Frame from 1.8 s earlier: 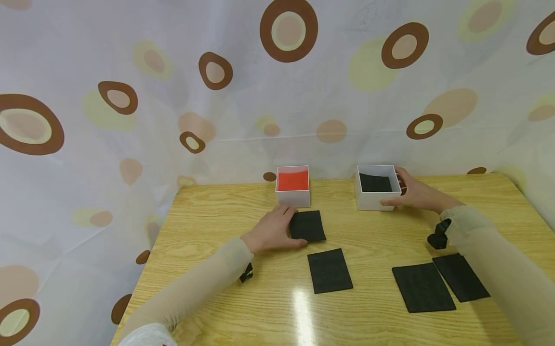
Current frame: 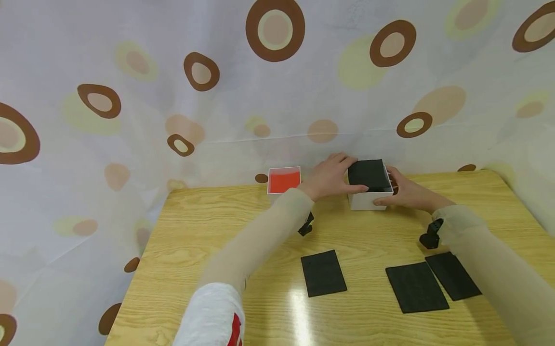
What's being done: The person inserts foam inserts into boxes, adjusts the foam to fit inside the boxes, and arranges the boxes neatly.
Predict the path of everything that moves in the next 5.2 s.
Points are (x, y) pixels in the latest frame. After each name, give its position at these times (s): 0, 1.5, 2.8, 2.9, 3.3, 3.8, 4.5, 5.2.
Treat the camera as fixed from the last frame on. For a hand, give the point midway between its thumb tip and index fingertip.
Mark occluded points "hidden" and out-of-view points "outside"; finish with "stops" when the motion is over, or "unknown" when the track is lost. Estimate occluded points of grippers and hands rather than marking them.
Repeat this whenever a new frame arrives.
left hand: (365, 176) (379, 194) (383, 194) (381, 192) (371, 187) (373, 191) (370, 196) (346, 227)

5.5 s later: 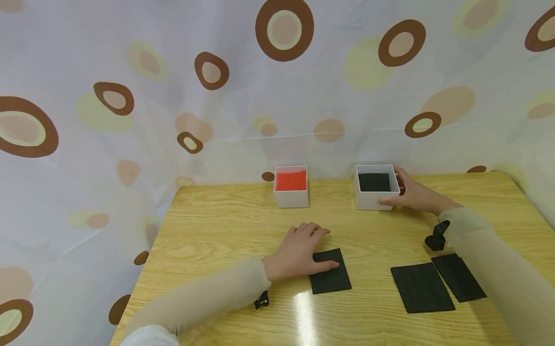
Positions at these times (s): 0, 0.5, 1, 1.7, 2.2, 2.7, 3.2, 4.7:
black square foam insert: (330, 271) (330, 271) (329, 270) (327, 270) (325, 268) (325, 262) (331, 247) (369, 183)
left hand: (337, 244) (328, 264) (326, 268) (324, 265) (323, 264) (322, 261) (327, 246) (365, 185)

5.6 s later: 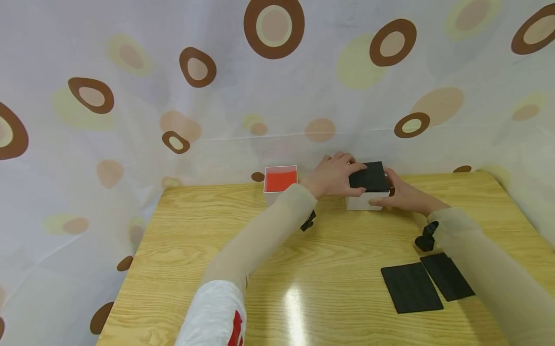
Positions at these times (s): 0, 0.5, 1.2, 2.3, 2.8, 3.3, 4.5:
left hand: (368, 179) (367, 183) (372, 196) (373, 198) (375, 197) (375, 195) (359, 177)

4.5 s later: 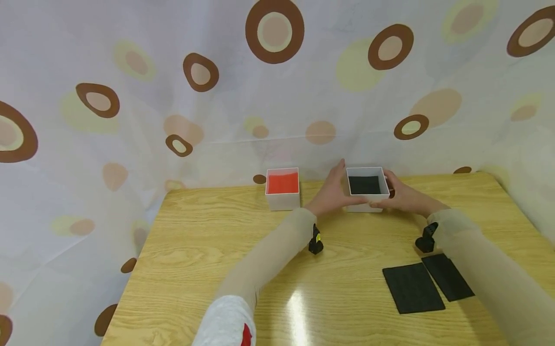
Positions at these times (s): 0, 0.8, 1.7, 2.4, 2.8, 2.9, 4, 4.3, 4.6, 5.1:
black square foam insert: (450, 277) (450, 277) (450, 277) (450, 277) (454, 274) (452, 274) (451, 259) (449, 255) (446, 246) (439, 233)
right hand: (376, 186) (377, 188) (430, 239) (461, 271) (460, 270) (460, 269) (458, 257) (456, 253) (457, 245) (451, 233)

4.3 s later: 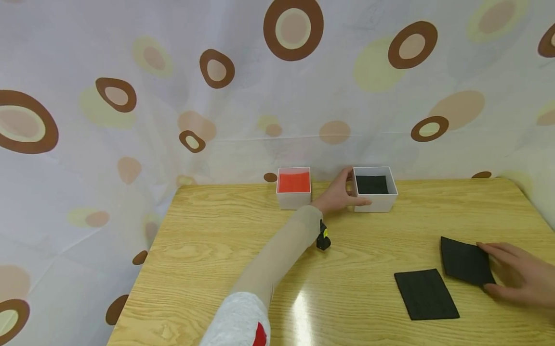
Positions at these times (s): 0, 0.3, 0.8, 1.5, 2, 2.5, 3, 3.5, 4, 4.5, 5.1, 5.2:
black square foam insert: (467, 262) (464, 253) (457, 240) (440, 224) (425, 208) (402, 187) (382, 179) (375, 180) stops
right hand: (472, 260) (474, 252) (468, 239) (454, 226) (441, 211) (418, 190) (395, 181) (385, 182) (386, 187) (384, 188) (381, 197) (380, 198)

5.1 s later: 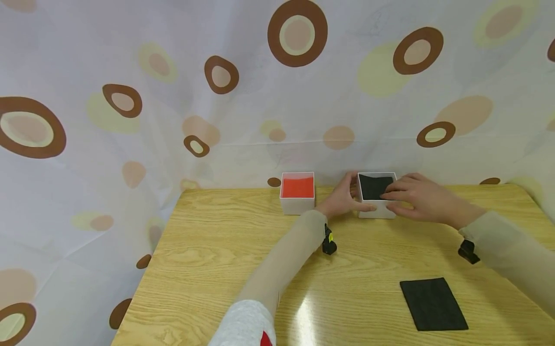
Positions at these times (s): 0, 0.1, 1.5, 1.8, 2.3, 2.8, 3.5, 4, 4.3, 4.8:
right hand: (386, 203) (384, 203) (372, 204) (372, 206) (372, 206) (383, 204) (418, 228) (435, 256) (438, 275) (442, 293)

